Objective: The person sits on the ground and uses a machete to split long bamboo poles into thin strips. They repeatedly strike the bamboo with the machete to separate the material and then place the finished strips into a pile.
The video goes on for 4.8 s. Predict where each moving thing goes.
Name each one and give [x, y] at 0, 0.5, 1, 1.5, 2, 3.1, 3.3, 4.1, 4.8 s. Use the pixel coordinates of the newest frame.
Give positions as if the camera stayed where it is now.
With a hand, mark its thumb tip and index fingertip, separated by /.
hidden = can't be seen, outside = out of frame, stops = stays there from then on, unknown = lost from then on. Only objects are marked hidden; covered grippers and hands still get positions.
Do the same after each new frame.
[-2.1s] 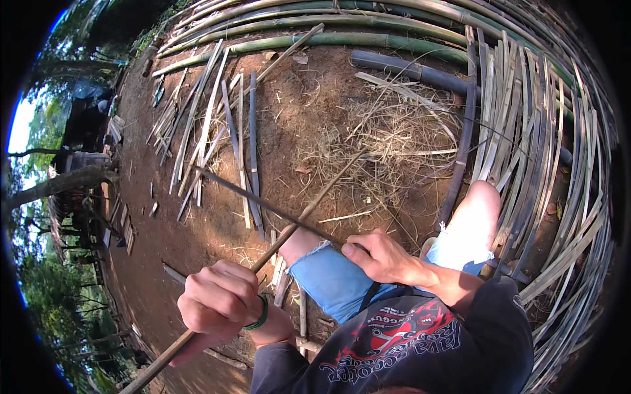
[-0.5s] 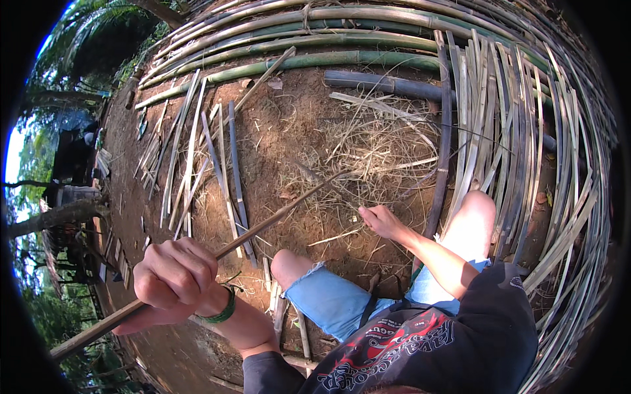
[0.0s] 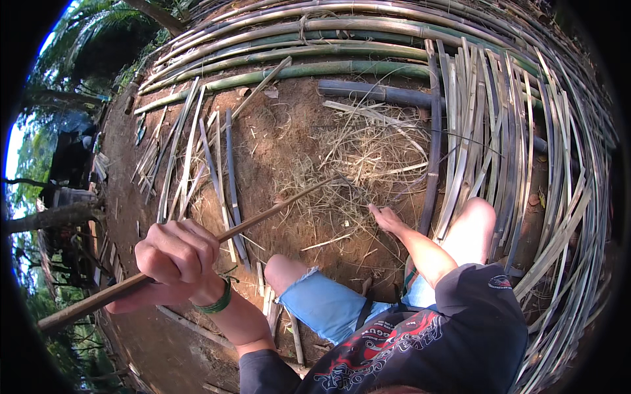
machete: [357, 192] [349, 190] [235, 174] [260, 166] [326, 187] [354, 205] [354, 204] [354, 198] [110, 153]
long dark-skinned bamboo strip: [242, 227] [205, 196] [203, 188] [212, 185] [205, 187] [204, 221] [194, 224] [167, 235] [174, 169]
left hand: [107, 314]/[165, 276] [85, 235]/[139, 201] [94, 213]/[130, 184] [99, 223]/[136, 181] [93, 220]/[130, 186] [113, 256]/[134, 236] [113, 252]/[134, 231] [107, 227]/[134, 225] [121, 137]/[145, 140]
right hand: [369, 204]/[381, 224] [360, 203]/[365, 219] [281, 222]/[290, 241] [298, 214]/[311, 239] [340, 212]/[345, 233] [360, 219]/[366, 230] [359, 220]/[364, 231] [364, 214]/[369, 227] [190, 150]/[203, 101]

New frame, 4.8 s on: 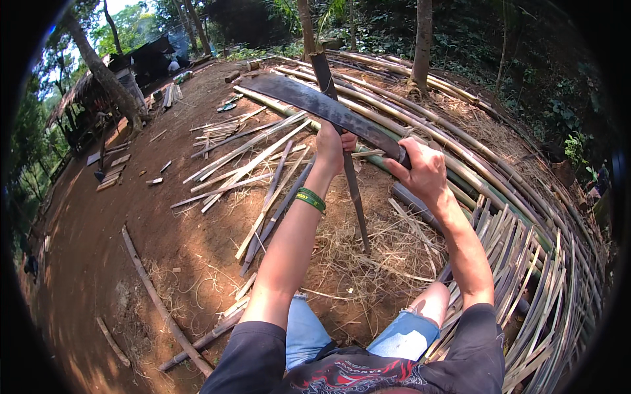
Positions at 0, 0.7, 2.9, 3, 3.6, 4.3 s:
machete: [330, 110] [480, 12] [364, 276] [366, 278] [352, 283] [352, 278]
long dark-skinned bamboo strip: [347, 158] [368, 154] [270, 206] [270, 206] [270, 206] hidden
left hand: [327, 108]/[342, 127] [361, 108]/[369, 128] [346, 262]/[347, 276] [350, 268]/[352, 284] [349, 294]/[345, 299] [342, 290]/[338, 297]
right hand: [384, 160]/[403, 147] [472, 18]/[494, 32] [363, 283]/[352, 294] [367, 283]/[352, 293] [458, 321]/[460, 325] [439, 371]/[443, 375]

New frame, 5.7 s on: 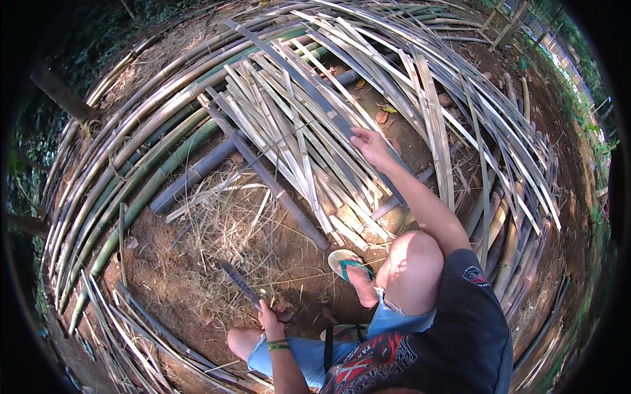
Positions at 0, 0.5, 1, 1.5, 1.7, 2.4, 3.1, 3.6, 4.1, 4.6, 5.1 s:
blue-grey bamboo strip: [317, 98] [297, 133] [283, 159] [283, 159] [283, 159] [283, 159] [283, 159] [283, 159] [283, 159] [283, 159] hidden
grey bamboo strip: hidden hidden [331, 159] [328, 157] [322, 155] [314, 147] [300, 162] [300, 162] [300, 162] hidden hidden
wide tan bamboo strip: hidden hidden hidden hidden hidden hidden [335, 135] [335, 135] [325, 141] [250, 121] [202, 227]
left hand: [260, 299]/[267, 304] [259, 304]/[266, 309] [260, 303]/[267, 308] [262, 299]/[269, 305] [261, 301]/[267, 306] [261, 301]/[268, 306] [261, 302]/[267, 307] [258, 305]/[264, 309] [258, 304]/[264, 309] [258, 298]/[265, 303] [257, 296]/[252, 297]
right hand: [352, 139]/[351, 130] [366, 184]/[366, 180] [354, 194]/[356, 194] [352, 198]/[353, 199] [347, 197]/[352, 197] [372, 182]/[373, 179] [352, 198]/[353, 191] [361, 187]/[364, 174] [364, 178]/[362, 175] [307, 156]/[299, 156] [234, 237]/[231, 241]

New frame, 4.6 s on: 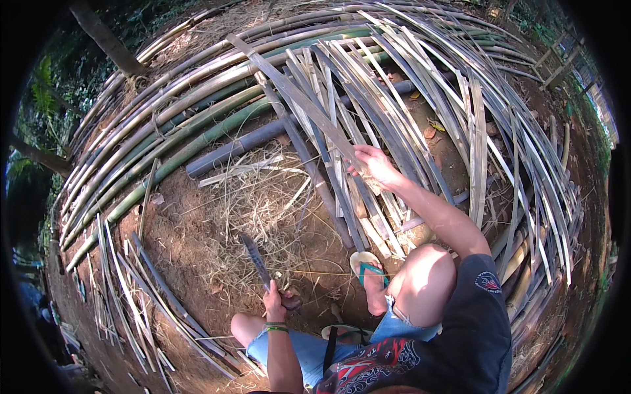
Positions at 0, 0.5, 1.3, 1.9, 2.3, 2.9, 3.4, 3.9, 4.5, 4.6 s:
machete: [260, 266] [261, 264] [261, 273] [276, 260] [266, 246] [212, 292] [214, 335] [219, 327] [229, 302] [233, 329]
wide tan bamboo strip: [308, 106] [238, 197] [234, 234] [219, 307] [180, 348] [128, 382] [107, 351] [99, 332] [91, 305] [97, 302]
left hand: [272, 280]/[277, 286] [272, 277]/[265, 277] [279, 287]/[289, 289] [283, 345]/[276, 333] [234, 377]/[211, 351] outside outside outside outside outside
right hand: [356, 152]/[347, 151] [268, 214]/[264, 217] [284, 275]/[283, 284] [284, 272]/[293, 273] [286, 267]/[295, 268] [270, 312]/[291, 313] [284, 337]/[305, 331] [285, 323]/[304, 320] [281, 305]/[297, 303] [281, 311]/[296, 306]

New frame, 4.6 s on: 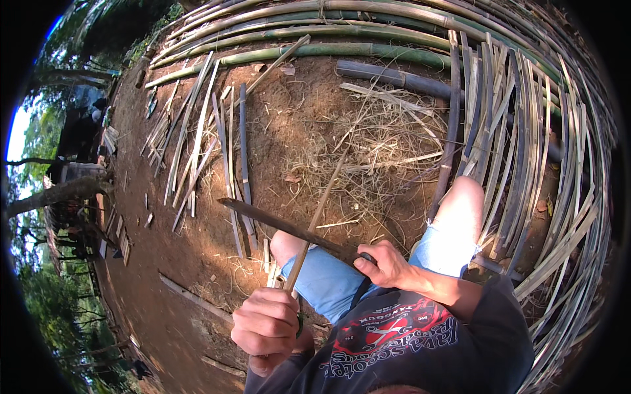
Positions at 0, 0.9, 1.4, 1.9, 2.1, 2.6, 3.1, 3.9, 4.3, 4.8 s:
machete: [301, 233] [354, 170] [304, 194] [347, 181] [315, 196] [354, 173] [353, 168] [286, 187] [196, 218] [238, 186]
wide tan bamboo strip: [312, 229] [269, 215] [249, 215] [265, 224] [262, 228] [252, 226] [223, 222] [219, 216] [238, 221] [231, 228]
left hand: [256, 359]/[286, 341] [160, 286]/[203, 288] [135, 268]/[176, 262] [160, 285]/[201, 285] [166, 293]/[204, 292] [160, 289]/[196, 290] [137, 267]/[172, 262] [132, 231]/[156, 227] [144, 262]/[181, 244] [150, 271]/[189, 252]
right hand: [357, 251]/[367, 254] [370, 178]/[377, 191] [335, 212]/[346, 223] [356, 200]/[364, 215] [349, 210]/[358, 221] [361, 184]/[369, 202] [365, 184]/[370, 203] [326, 238]/[335, 260] [291, 270]/[307, 277] [302, 261]/[311, 265]

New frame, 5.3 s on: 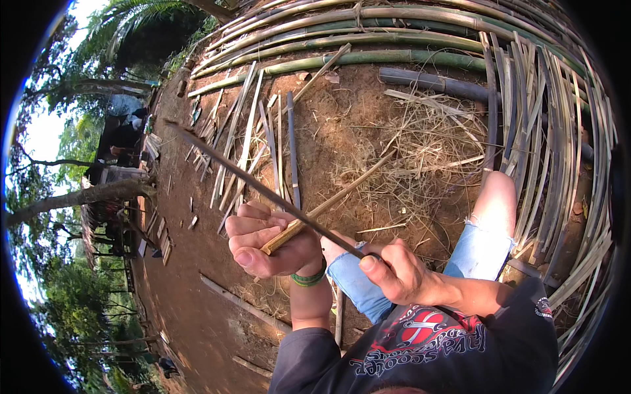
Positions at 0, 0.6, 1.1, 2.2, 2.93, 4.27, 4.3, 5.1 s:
machete: [276, 199] [274, 242] [357, 185] [407, 170] [403, 172] [368, 163] [360, 163] [370, 164]
wide tan bamboo strip: [320, 209] [348, 205] [344, 207] [342, 192] [327, 181] [308, 158] [310, 159] [318, 158]
left hand: [232, 255]/[270, 235] [247, 277]/[291, 250] [247, 282]/[289, 255] [221, 232]/[267, 221] [207, 203]/[246, 196] [193, 151]/[232, 162] [195, 153]/[234, 164] [208, 152]/[249, 162]
right hand: [365, 256]/[375, 267] [380, 280]/[388, 284] [396, 240]/[402, 255] [413, 185]/[425, 207] [411, 182]/[421, 199] [397, 190]/[408, 204] stops

